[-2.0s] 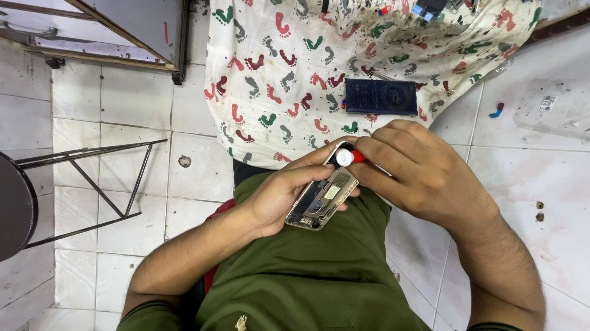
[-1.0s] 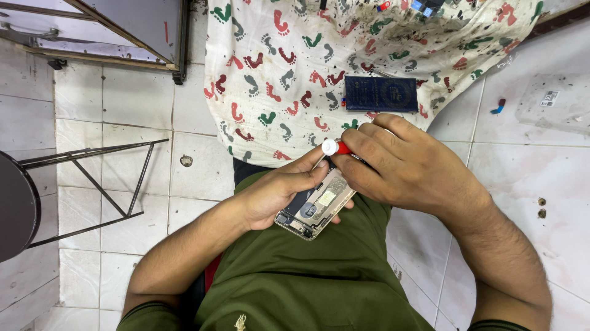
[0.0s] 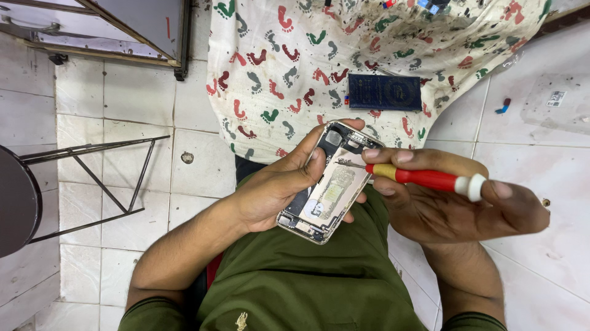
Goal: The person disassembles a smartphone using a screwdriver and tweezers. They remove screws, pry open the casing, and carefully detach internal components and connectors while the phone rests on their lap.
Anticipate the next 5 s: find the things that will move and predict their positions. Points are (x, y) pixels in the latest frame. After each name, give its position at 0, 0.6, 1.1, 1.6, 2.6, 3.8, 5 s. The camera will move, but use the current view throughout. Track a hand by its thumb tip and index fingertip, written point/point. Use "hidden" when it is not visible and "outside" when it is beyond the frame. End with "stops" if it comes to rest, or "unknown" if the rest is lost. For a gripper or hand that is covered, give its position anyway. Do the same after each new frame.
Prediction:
opened smartphone housing: (330, 182) (328, 181) (324, 181) (326, 181) (334, 197) (341, 223) (338, 235)
red screwdriver with white cap: (417, 177) (406, 171) (372, 168) (365, 134) (364, 127) (356, 125) (344, 143)
left hand: (317, 146)/(354, 122) (318, 147)/(348, 121) (321, 146)/(351, 123) (326, 148)/(346, 121) (334, 158)/(362, 138) (336, 178)/(374, 185) (337, 201)/(363, 205)
right hand: (419, 195)/(446, 167) (381, 174)/(447, 182) (353, 175)/(390, 163) (350, 150)/(390, 116) (351, 152)/(379, 96) (349, 150)/(340, 62) (346, 161)/(330, 70)

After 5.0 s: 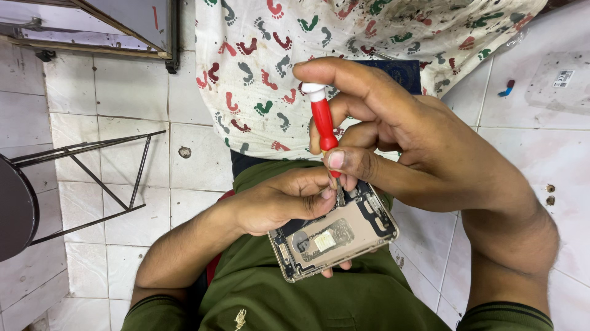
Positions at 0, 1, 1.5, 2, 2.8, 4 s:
opened smartphone housing: (333, 230) (299, 165) (296, 163) (298, 164) (303, 172) (296, 165)
red screwdriver with white cap: (326, 136) (373, 129) stops
metal tweezers: hidden hidden outside outside (422, 277) hidden
left hand: (330, 195)/(358, 197) (294, 135)/(319, 109) (292, 135)/(314, 113) (294, 135)/(315, 112) (307, 148)/(321, 100) (301, 141)/(312, 92)
right hand: (335, 154)/(313, 57) (370, 108)/(366, 85) outside outside (453, 268)/(431, 260) outside

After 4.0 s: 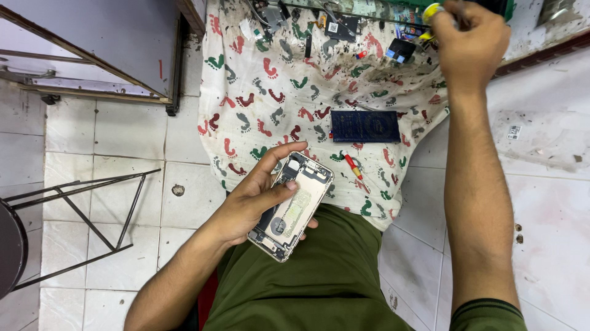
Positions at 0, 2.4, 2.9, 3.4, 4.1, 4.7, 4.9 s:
opened smartphone housing: (291, 207) (280, 197) (290, 199) (326, 234) (321, 246) (317, 235) (319, 231)
metal tweezers: hidden hidden (490, 38) (445, 216) (440, 189) (426, 182) (423, 193)
small black phone component: (293, 165) (279, 156) (286, 159) (334, 184) (335, 197) (330, 187) (331, 182)
left hand: (296, 186)/(305, 144) (285, 180)/(289, 135) (292, 181)/(296, 138) (332, 207)/(353, 166) (327, 216)/(356, 179) (318, 201)/(349, 170) (320, 203)/(349, 164)
right hand: (451, 20)/(447, 13) outside (516, 23)/(478, 51) (456, 222)/(435, 202) (444, 188)/(417, 180) (421, 186)/(405, 176) (421, 195)/(409, 179)

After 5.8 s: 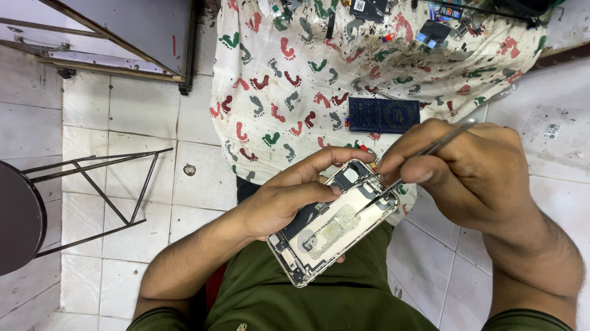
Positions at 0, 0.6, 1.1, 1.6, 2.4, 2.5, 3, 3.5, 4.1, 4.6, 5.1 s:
opened smartphone housing: (332, 223) (337, 237) (332, 231) (338, 234) (325, 236) (324, 234) (333, 230) (331, 230) (326, 235) stops
metal tweezers: (419, 161) (358, 145) (370, 156) (354, 139) (375, 194) (366, 192) (363, 148) (358, 137) (360, 152) (366, 137) (372, 146)
left hand: (334, 195)/(368, 156) (350, 219)/(383, 180) (341, 203)/(366, 165) (350, 212)/(375, 182) (340, 206)/(369, 164) (338, 203)/(364, 162) (344, 202)/(365, 178) (345, 204)/(365, 180) (336, 216)/(360, 192) (340, 212)/(368, 186) (337, 208)/(365, 180)
right hand: (397, 166)/(387, 163) (345, 124)/(351, 153) (354, 169)/(370, 160) (341, 115)/(364, 149) (354, 238)/(379, 208) (348, 234)/(378, 203) (351, 137)/(352, 148) (344, 112)/(355, 148) (349, 134)/(350, 149) (352, 111)/(349, 148) (359, 139)/(356, 148)

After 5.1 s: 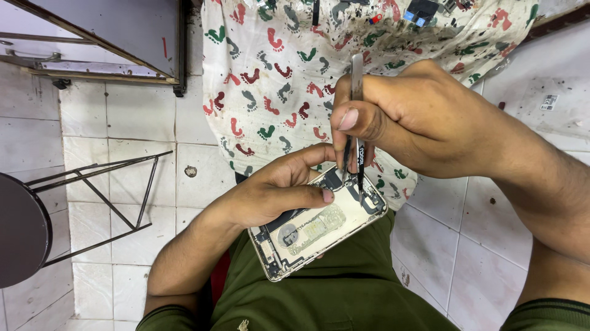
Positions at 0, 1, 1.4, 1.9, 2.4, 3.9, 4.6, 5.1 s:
opened smartphone housing: (318, 223) (314, 215) (318, 211) (324, 205) (317, 212) (320, 203) (311, 228) (314, 222)
metal tweezers: (357, 129) (361, 138) (368, 121) (371, 112) (356, 131) (364, 103) (424, 122) (427, 116)
small black phone component: hidden hidden (338, 166) (338, 162) hidden (328, 153) (326, 174) (326, 171)
left hand: (330, 196)/(358, 166) (327, 190)/(351, 149) (330, 189)/(353, 148) (334, 182)/(352, 141) (325, 183)/(347, 143) (323, 176)/(339, 126) (315, 202)/(352, 152) (320, 198)/(348, 142)
right hand: (341, 122)/(343, 132) (341, 145)/(347, 142) (351, 104)/(357, 130) (357, 88)/(361, 113) (339, 134)/(351, 137) (361, 92)/(376, 114) (411, 113)/(376, 118) (468, 101)/(418, 111)

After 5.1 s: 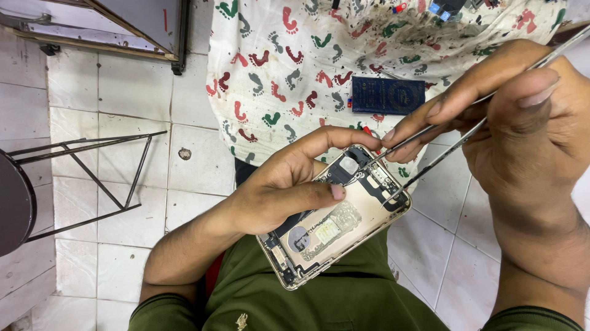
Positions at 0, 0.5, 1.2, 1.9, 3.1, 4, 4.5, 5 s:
opened smartphone housing: (333, 218) (348, 174) (347, 164) (348, 162) (334, 186) (323, 177) (331, 182) (330, 189)
metal tweezers: (479, 115) (455, 142) (407, 178) (424, 163) (463, 135) (452, 4) (412, 163) (395, 218)
small black phone component: (348, 165) (349, 165) (349, 164) (359, 156) (414, 112) outside stops
left hand: (341, 193)/(374, 137) (336, 170)/(354, 113) (338, 168)/(352, 107) (346, 168)/(361, 105) (338, 165)/(364, 117) (323, 157)/(348, 110) (321, 176)/(344, 114) (322, 179)/(352, 118)
right hand: (543, 101)/(462, 109) (394, 152)/(401, 129) (367, 162)/(365, 150) (374, 162)/(376, 145) (436, 110)/(421, 107) outside (374, 162)/(370, 134) (365, 194)/(355, 174)

